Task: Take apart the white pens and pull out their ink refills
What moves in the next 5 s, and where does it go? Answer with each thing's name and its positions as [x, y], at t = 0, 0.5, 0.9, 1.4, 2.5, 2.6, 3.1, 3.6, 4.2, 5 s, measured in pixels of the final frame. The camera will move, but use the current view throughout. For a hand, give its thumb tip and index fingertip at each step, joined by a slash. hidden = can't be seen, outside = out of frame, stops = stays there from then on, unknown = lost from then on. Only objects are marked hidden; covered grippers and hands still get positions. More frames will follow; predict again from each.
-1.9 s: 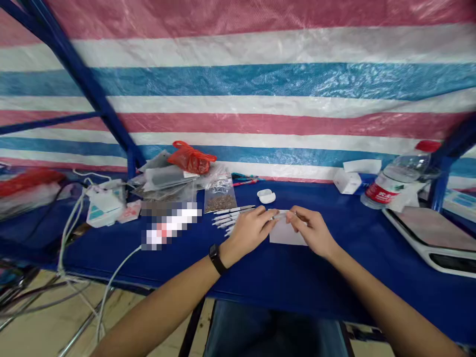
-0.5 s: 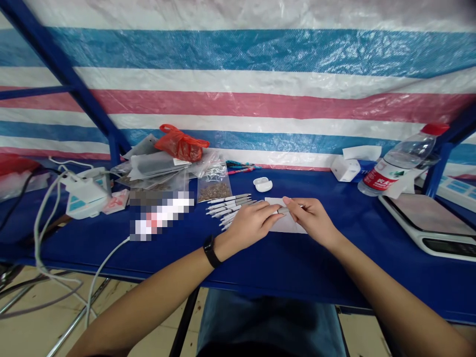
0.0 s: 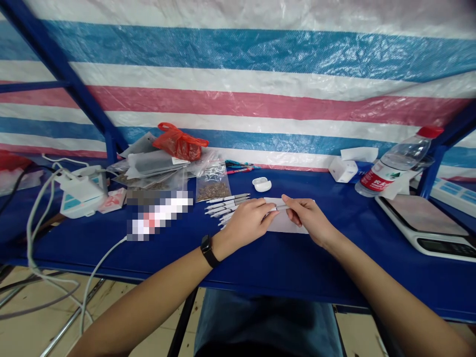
white pen: [278, 208] [278, 207] [276, 210] [278, 211] [280, 218] [279, 217] [278, 218] [278, 218] [277, 220] [280, 223]
left hand: [277, 211]/[274, 213] [275, 210]/[272, 208] [260, 208]/[265, 213] [280, 215]/[271, 224] [286, 210]/[280, 225] [285, 206]/[281, 223] [286, 209]/[282, 221] [286, 208]/[278, 219] [287, 209]/[281, 219] [290, 216]/[294, 222]
right hand: [278, 196]/[293, 220] [281, 193]/[295, 219] [279, 195]/[298, 221] [283, 194]/[299, 214] [283, 203]/[289, 207] [286, 203]/[284, 196] [290, 200]/[290, 184] [287, 200]/[286, 184] [281, 203]/[285, 190] [324, 177]/[329, 177]

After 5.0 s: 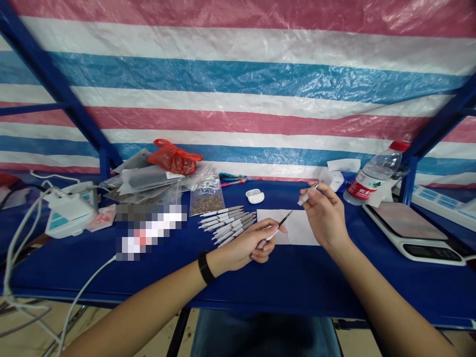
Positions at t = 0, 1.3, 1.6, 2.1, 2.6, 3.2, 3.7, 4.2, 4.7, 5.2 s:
white pen: [271, 235] [265, 215] [266, 216] [267, 222] [256, 249] [266, 263] [261, 261] stops
gray pen grip section: [308, 194] hidden hidden hidden hidden hidden [273, 254] stops
black ink refill: hidden hidden hidden hidden [281, 251] [269, 264] stops
left hand: [280, 228]/[285, 233] [267, 214]/[271, 223] [269, 214]/[273, 224] [275, 218]/[275, 229] [267, 230]/[263, 231] [266, 238]/[264, 241] [248, 223]/[245, 224] [243, 221]/[243, 221] [247, 229]/[247, 227] [241, 233]/[239, 237]
right hand: [308, 189]/[314, 189] [278, 220]/[290, 227] [276, 224]/[285, 230] [275, 204]/[272, 215] [266, 225]/[283, 239] [270, 236]/[272, 233] [268, 237]/[271, 238] [267, 225]/[273, 230] [271, 208]/[276, 217] [276, 203]/[283, 214]

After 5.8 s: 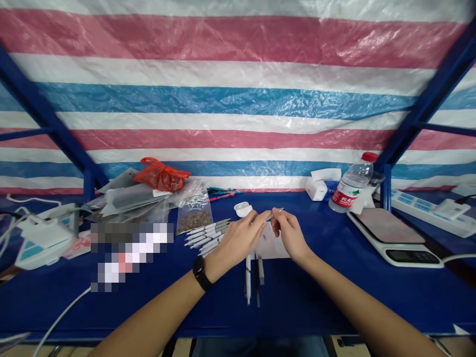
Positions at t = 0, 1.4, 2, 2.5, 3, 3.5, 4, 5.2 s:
white pen: [269, 217] [256, 222] stops
left hand: [261, 224]/[268, 215] [257, 225]/[255, 228] [257, 227]/[257, 227] [256, 227]/[256, 228] [256, 228]/[256, 231] stops
right hand: [273, 205]/[275, 229] [260, 217]/[264, 217] [262, 218]/[265, 202] [261, 221]/[266, 201] [259, 218]/[262, 213] [259, 223]/[264, 219] [262, 223]/[265, 210] [259, 219]/[262, 214]

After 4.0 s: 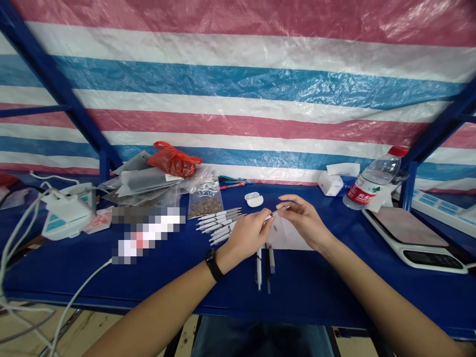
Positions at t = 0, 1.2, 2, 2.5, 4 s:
white pen: [270, 216] [270, 214] [271, 212] [263, 207] [261, 211]
left hand: [269, 219]/[269, 221] [271, 219]/[270, 222] [271, 216]/[270, 222] [264, 210]/[266, 209] [262, 213]/[261, 214]
right hand: [277, 212]/[279, 200] [275, 209]/[276, 203] [275, 205]/[273, 204] [287, 198]/[287, 195] [276, 225]/[289, 232]

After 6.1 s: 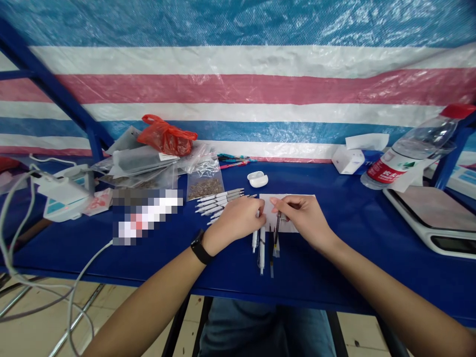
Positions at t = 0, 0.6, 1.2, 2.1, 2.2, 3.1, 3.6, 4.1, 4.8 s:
white pen: [255, 236] [254, 244] stops
white pen: hidden hidden hidden hidden hidden [264, 214] [291, 201] [272, 199] [274, 202]
black ink refill: [277, 228] [268, 254] stops
left hand: [258, 216]/[256, 220] [263, 211]/[256, 225] [266, 209]/[252, 225] [270, 281]/[276, 248] [259, 257]/[261, 234] [245, 221]/[248, 226] [291, 201]/[275, 219] [277, 199]/[257, 212] [278, 201]/[253, 213]
right hand: [267, 197]/[275, 217] [266, 204]/[277, 224] [273, 235]/[278, 238] [275, 221]/[279, 231] [277, 215]/[281, 223] [284, 189]/[285, 218] [307, 173]/[312, 201] [293, 184]/[291, 182] [289, 189]/[290, 185]

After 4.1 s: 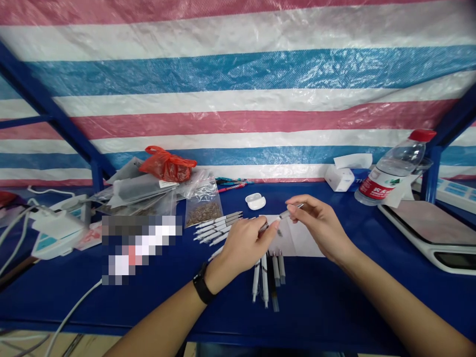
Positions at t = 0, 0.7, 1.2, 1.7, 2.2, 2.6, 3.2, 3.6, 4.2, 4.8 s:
white pen: [271, 223] [273, 226] [272, 224] [271, 224] [270, 222] [266, 221] [259, 218] [259, 218] [252, 210] [257, 219]
gray pen grip section: hidden hidden hidden hidden hidden [300, 212] [310, 200] [309, 208] [301, 224] [297, 223]
left hand: [275, 222]/[256, 237] [276, 225]/[253, 239] [275, 224]/[252, 238] [275, 224]/[252, 237] [274, 221]/[249, 234] [275, 217]/[244, 232] [273, 213]/[241, 230] [271, 211]/[240, 230] [261, 203]/[235, 227] [270, 212]/[239, 230]
right hand: [288, 208]/[287, 205] [286, 213]/[287, 208] [286, 218]/[286, 207] [283, 221]/[285, 211] [282, 220]/[283, 218] [290, 218]/[292, 213] [309, 196]/[309, 191] [304, 198]/[300, 201] [287, 224]/[293, 229] [287, 210]/[284, 215]

